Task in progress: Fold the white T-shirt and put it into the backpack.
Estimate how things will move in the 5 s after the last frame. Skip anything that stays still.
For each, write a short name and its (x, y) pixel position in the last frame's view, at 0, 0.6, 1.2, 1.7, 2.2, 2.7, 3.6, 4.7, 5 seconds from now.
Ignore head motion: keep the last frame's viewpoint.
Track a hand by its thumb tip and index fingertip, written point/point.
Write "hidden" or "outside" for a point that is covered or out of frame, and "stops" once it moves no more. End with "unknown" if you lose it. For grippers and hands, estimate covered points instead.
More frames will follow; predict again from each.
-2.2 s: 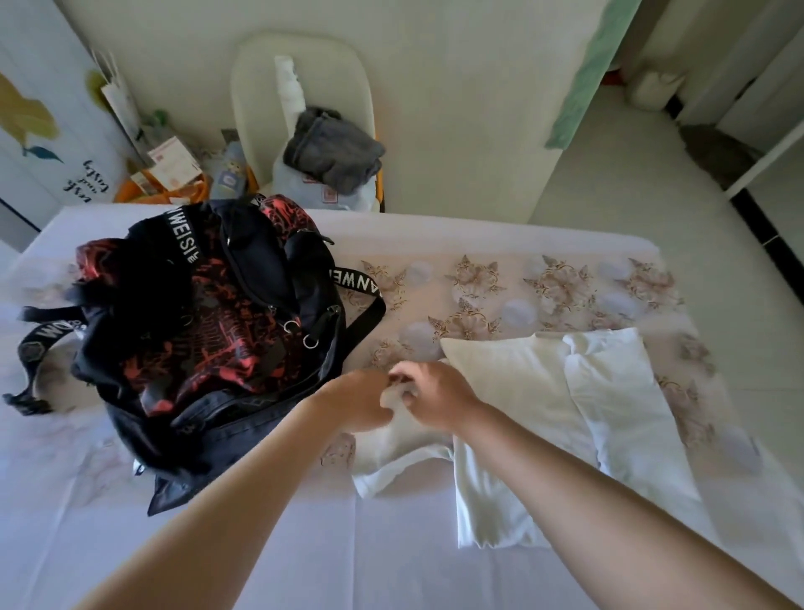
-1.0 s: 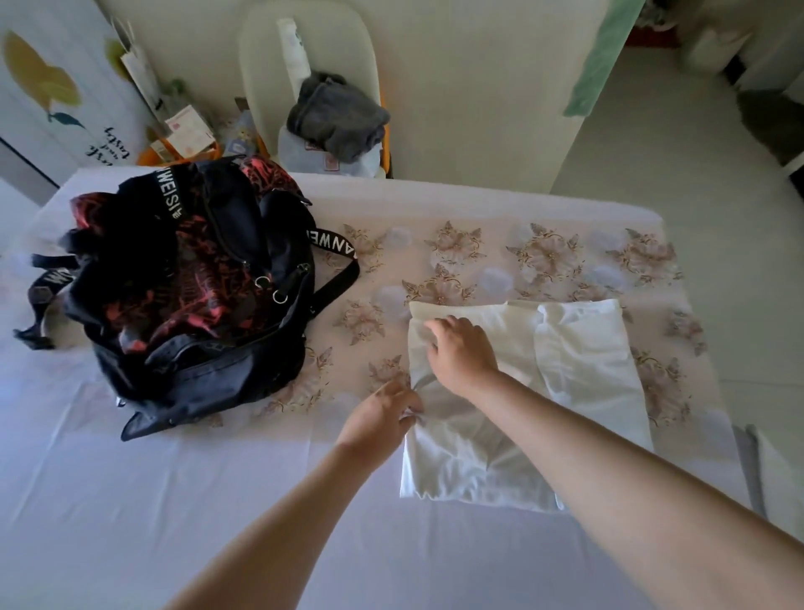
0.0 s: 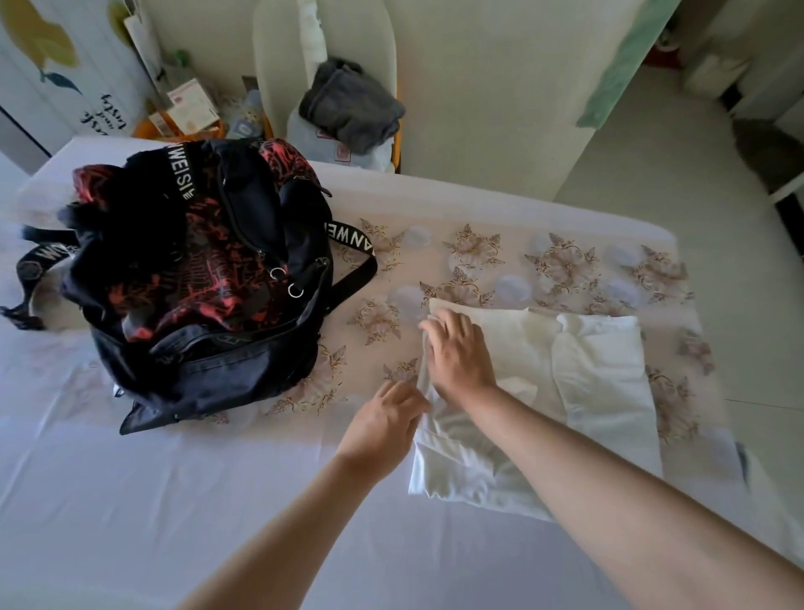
white T-shirt: (540, 405) (530, 405) (586, 421) (606, 419) (598, 419) (607, 442) (585, 413) (583, 415) (577, 413)
left hand: (417, 410)/(425, 413) (409, 405)/(416, 389) (576, 427)/(563, 410) (604, 485)/(610, 442) (566, 515)/(610, 493) (563, 446)/(593, 444) (578, 481)/(585, 410) (586, 408)/(553, 364) (583, 388)/(534, 362)
right hand: (436, 350)/(428, 330) (434, 350)/(409, 342) (607, 344)/(590, 340) (660, 457)/(644, 423) (629, 555)/(614, 478) (662, 492)/(650, 473) (596, 489)/(604, 432) (613, 421)/(606, 388) (630, 427)/(611, 387)

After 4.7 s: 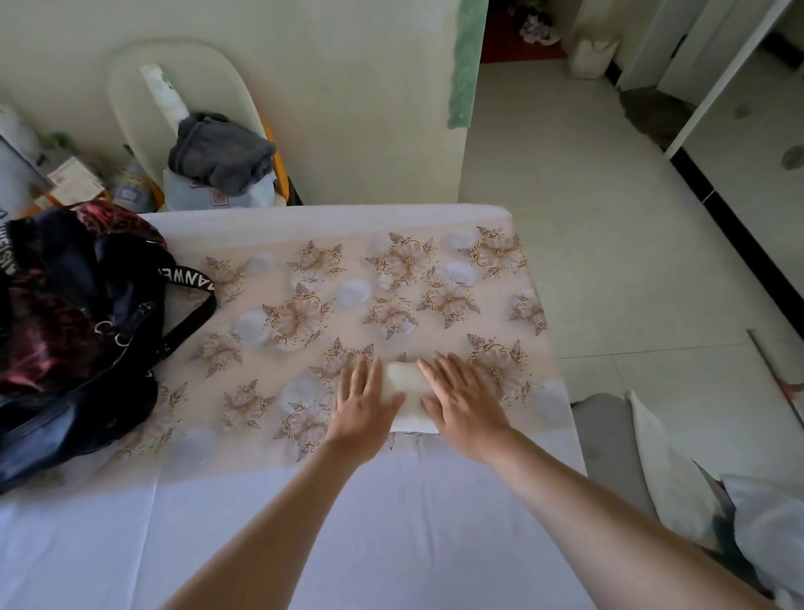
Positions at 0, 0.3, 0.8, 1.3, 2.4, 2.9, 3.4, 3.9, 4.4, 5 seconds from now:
white T-shirt: (410, 397) (401, 397) (362, 421) (168, 452) (150, 475) stops
black and red backpack: (63, 330) (63, 330) (63, 330) (63, 330) (42, 336) (68, 345) (29, 352) (70, 347) (72, 346) (49, 349)
left hand: (399, 390)/(376, 355) (397, 372)/(362, 357) (314, 420)/(339, 390) (122, 476)/(143, 418) outside outside outside outside outside outside
right hand: (428, 397)/(429, 367) (433, 400)/(430, 365) (368, 443)/(350, 375) (149, 465)/(160, 427) (48, 406)/(45, 382) (1, 373)/(23, 369) outside (4, 319)/outside (36, 270)/outside (34, 258)/(3, 248)

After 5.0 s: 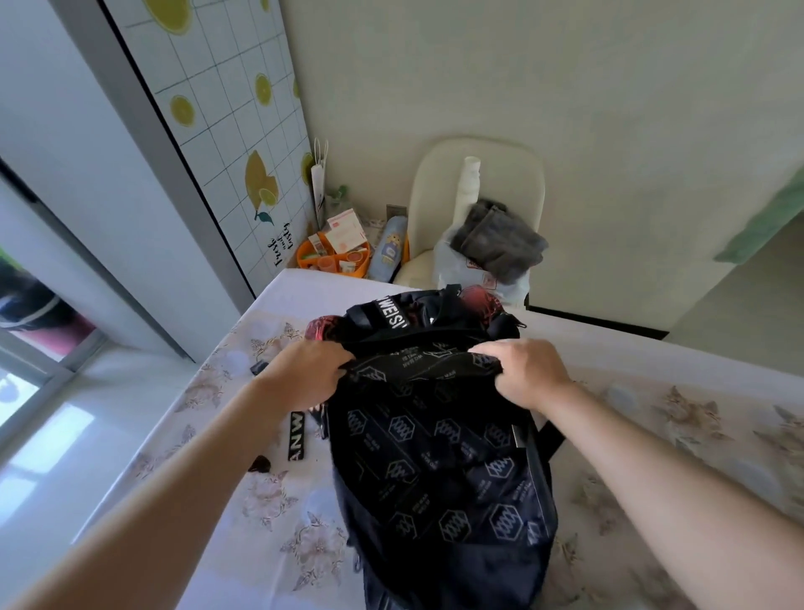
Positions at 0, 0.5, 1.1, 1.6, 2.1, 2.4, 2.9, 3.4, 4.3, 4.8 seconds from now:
white T-shirt: outside outside outside outside outside outside (491, 528) (436, 506) (414, 467) (392, 407)
black and red backpack: (430, 440) (442, 442) (444, 451) (446, 449) (446, 449) (446, 449) (454, 460) (445, 449) (458, 460) (458, 444)
left hand: (341, 361)/(355, 359) (383, 370)/(384, 354) (452, 410)/(449, 374) outside outside outside (431, 475)/(431, 412) (383, 421)/(398, 391) (412, 355)/(415, 344) (401, 334)/(408, 324)
right hand: (507, 371)/(467, 347) (486, 393)/(454, 353) (530, 431)/(514, 391) outside outside outside (485, 493)/(474, 450) (428, 520)/(413, 469) (437, 513)/(409, 455) (415, 462)/(394, 406)

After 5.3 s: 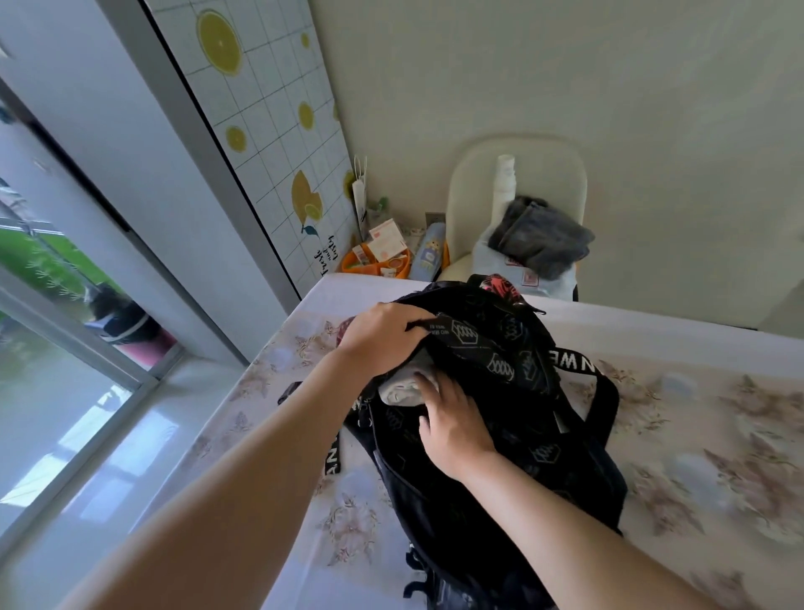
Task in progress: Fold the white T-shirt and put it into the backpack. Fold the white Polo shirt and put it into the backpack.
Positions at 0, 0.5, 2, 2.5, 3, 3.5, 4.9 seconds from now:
left hand: (420, 324)/(436, 310) (729, 466)/(733, 443) unknown
right hand: (423, 416)/(418, 373) (759, 509)/(729, 493) unknown

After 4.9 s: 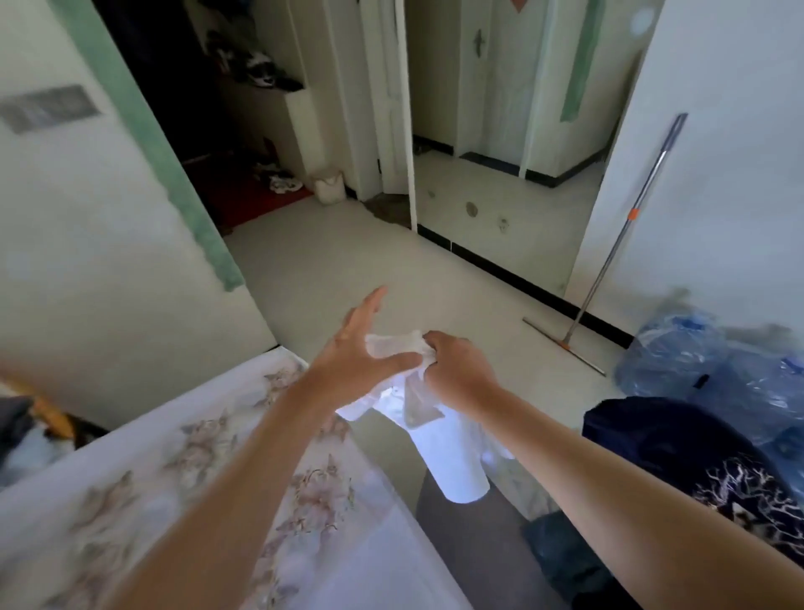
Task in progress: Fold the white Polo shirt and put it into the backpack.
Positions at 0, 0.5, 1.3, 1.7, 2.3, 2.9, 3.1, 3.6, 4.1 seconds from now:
white polo shirt: (425, 409) (170, 558) (211, 583) outside outside (140, 581) (141, 586) (169, 546) (194, 525)
left hand: (422, 359)/(392, 291) (83, 554)/(131, 501) outside outside outside outside outside outside/(131, 582) (153, 578)/(157, 547)
right hand: (434, 370)/(423, 360) (189, 551)/(190, 493) (230, 597)/(205, 572) outside (91, 605)/outside (159, 443)/(138, 418) (142, 503)/(121, 493) (161, 582)/(168, 589) (222, 556)/(212, 550)

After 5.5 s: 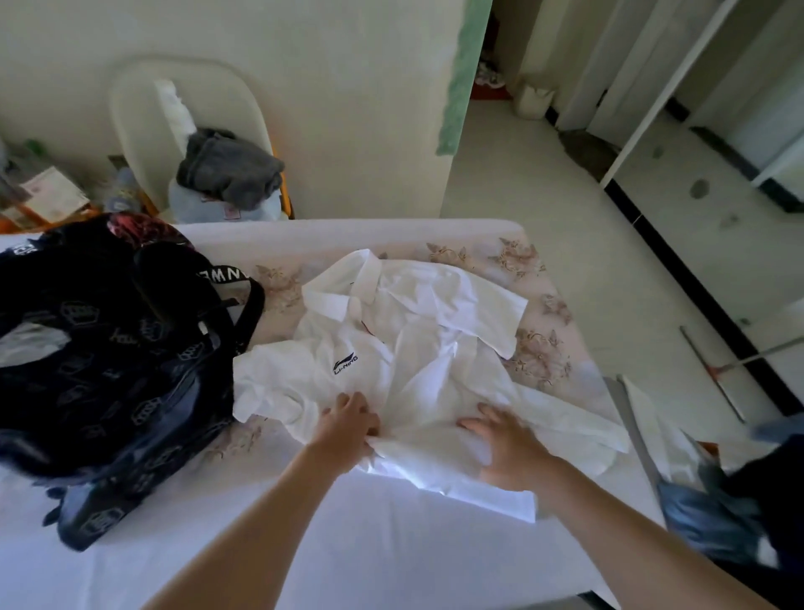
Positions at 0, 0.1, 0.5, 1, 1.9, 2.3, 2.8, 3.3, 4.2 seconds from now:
white polo shirt: (421, 384) (415, 390) (399, 429) (374, 394) (369, 316) (387, 289) (396, 262) (416, 271) (409, 323)
left hand: (371, 453)/(377, 427) (355, 444)/(362, 435) (335, 377)/(350, 379) (283, 329)/(307, 320) (278, 149)/(248, 64) outside (293, 12)/(283, 12) (338, 159)/(338, 165) (454, 292)/(452, 269)
right hand: (475, 468)/(461, 423) (477, 465)/(459, 436) (415, 388)/(401, 393) (367, 292)/(369, 256) (435, 170)/(453, 161) outside/(546, 17) (535, 65)/(579, 89) (458, 175)/(465, 196) (492, 290)/(499, 295)

